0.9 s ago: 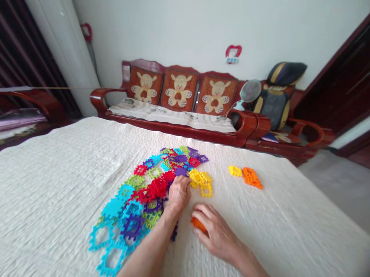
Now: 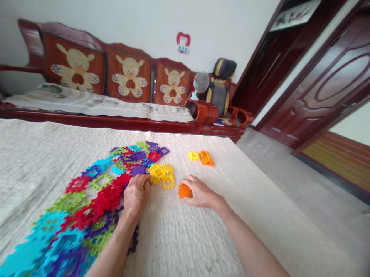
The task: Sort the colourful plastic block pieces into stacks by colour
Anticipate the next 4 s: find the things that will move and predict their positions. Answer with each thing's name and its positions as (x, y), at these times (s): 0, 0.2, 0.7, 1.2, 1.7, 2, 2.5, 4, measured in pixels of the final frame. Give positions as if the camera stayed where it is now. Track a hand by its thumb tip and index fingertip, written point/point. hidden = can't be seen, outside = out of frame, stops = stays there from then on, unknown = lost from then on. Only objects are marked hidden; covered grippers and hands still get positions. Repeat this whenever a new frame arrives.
orange block piece: (184, 191) (196, 164) (206, 150) (204, 152) (203, 153) (203, 153) hidden hidden
yellow block piece: hidden hidden hidden hidden hidden (166, 172) (166, 172) (193, 156)
right hand: (186, 197)/(181, 185) (197, 171)/(192, 161) (208, 153)/(203, 146) (206, 155)/(201, 149) (207, 154)/(202, 149) (205, 148)/(202, 143) (172, 179)/(169, 171) (197, 157)/(194, 154)

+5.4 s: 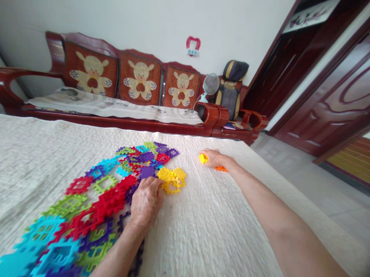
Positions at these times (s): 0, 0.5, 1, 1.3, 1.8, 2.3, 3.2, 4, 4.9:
yellow block piece: (179, 174) (179, 174) (183, 166) (184, 170) (187, 174) (207, 154) (203, 157) (201, 157) hidden
right hand: (205, 164)/(200, 158) (194, 176)/(179, 163) (188, 170)/(181, 165) (192, 173)/(183, 166) (190, 181)/(182, 170) (210, 160)/(205, 151) (204, 164)/(200, 157) (204, 163)/(200, 147) (221, 171)/(211, 154)

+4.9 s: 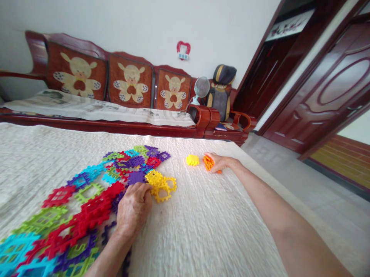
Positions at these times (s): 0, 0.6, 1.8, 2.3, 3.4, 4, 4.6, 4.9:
yellow square frame piece: (162, 193) (162, 193) (162, 193) (165, 195) (173, 216) stops
yellow square frame piece: (170, 184) (170, 184) (170, 184) (171, 188) (182, 182) (195, 156) (195, 157) (192, 158)
right hand: (212, 172)/(203, 155) (210, 171)/(199, 156) (186, 181)/(180, 170) (173, 198)/(165, 184) (190, 190)/(176, 176) (194, 162)/(191, 152) (194, 163)/(191, 153) (191, 166)/(189, 152)

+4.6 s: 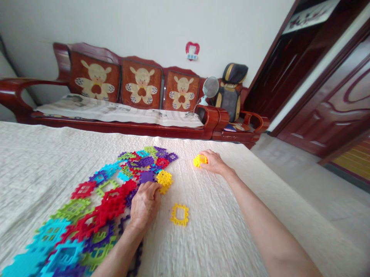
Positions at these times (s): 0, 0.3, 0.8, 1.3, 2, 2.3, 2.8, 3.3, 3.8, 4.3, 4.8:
stack of yellow block pieces: (198, 162) (199, 162) (197, 161) (197, 162) (223, 181) (221, 181) (226, 183) (225, 181) stops
right hand: (201, 164)/(198, 155) (199, 167)/(196, 154) (198, 169)/(193, 155) (197, 168)/(194, 160) (224, 188)/(216, 176) (223, 188)/(215, 177) (226, 191)/(221, 173) (226, 188)/(219, 174) (227, 188)/(219, 175) (227, 187)/(219, 174) (229, 188)/(221, 172)

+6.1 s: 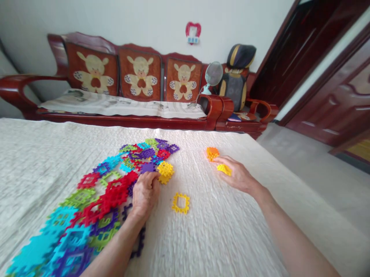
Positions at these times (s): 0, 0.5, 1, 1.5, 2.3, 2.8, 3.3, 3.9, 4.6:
solid yellow square piece: (165, 170) (167, 171) (200, 186) stops
yellow cut-out block piece: (165, 168) (166, 170) (200, 184) (199, 189) (227, 170) (227, 170) (235, 180) (234, 185) (227, 170)
right hand: (218, 171)/(211, 161) (167, 177)/(164, 164) (204, 192)/(195, 179) (201, 200)/(193, 187) (229, 181)/(235, 170) (231, 178)/(236, 169) (235, 185)/(238, 174) (232, 188)/(233, 180) (228, 174)/(233, 166)

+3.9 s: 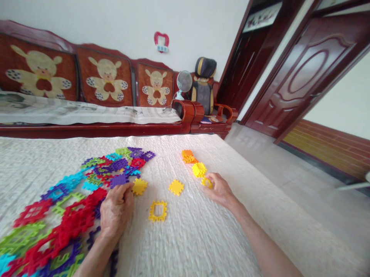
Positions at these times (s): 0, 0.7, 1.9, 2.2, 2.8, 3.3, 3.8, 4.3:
yellow cut-out block piece: (207, 182) (200, 169) hidden hidden hidden hidden hidden hidden
right hand: (205, 185)/(206, 178) (201, 173)/(204, 165) (194, 161)/(191, 158) (193, 161)/(190, 159) (194, 159)/(189, 154) (194, 166)/(201, 153) (193, 170)/(201, 159) (193, 168)/(199, 158)

